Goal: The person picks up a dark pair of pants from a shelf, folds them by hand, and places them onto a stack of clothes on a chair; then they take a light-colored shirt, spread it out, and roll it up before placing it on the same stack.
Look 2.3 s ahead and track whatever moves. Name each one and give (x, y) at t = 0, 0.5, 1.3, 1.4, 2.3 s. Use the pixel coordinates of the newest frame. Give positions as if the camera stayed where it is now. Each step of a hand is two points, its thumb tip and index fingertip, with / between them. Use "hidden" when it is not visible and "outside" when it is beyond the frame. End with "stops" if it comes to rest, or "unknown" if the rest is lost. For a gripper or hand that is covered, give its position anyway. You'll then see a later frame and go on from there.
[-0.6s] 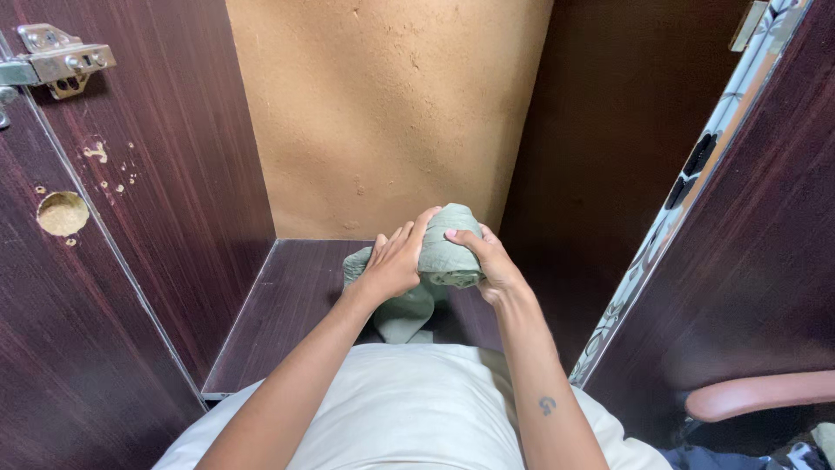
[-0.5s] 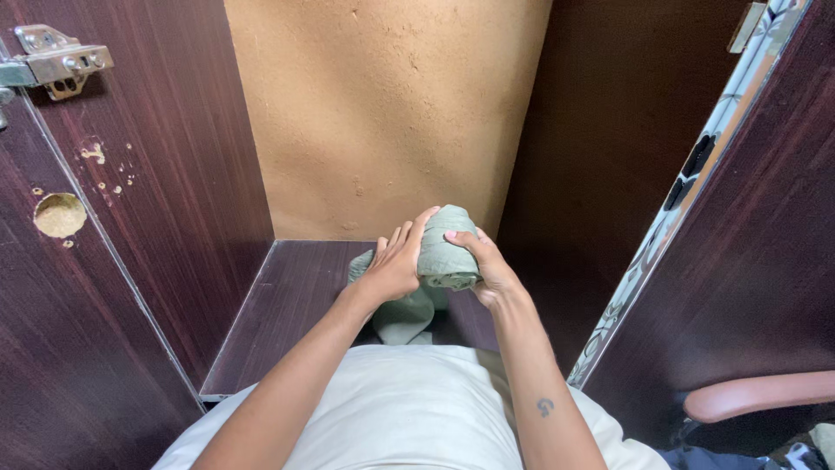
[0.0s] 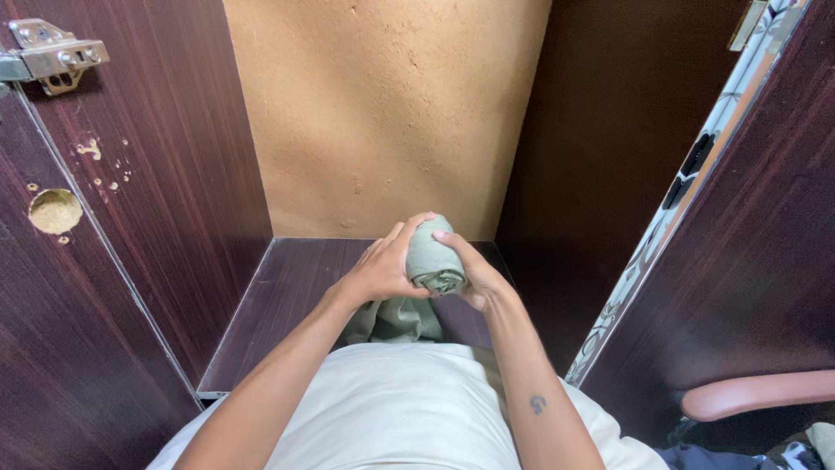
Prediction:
right hand: (441, 232)/(429, 241) (428, 262)/(439, 236) (445, 243)/(445, 231) (451, 244)/(441, 234) (447, 249)/(445, 244)

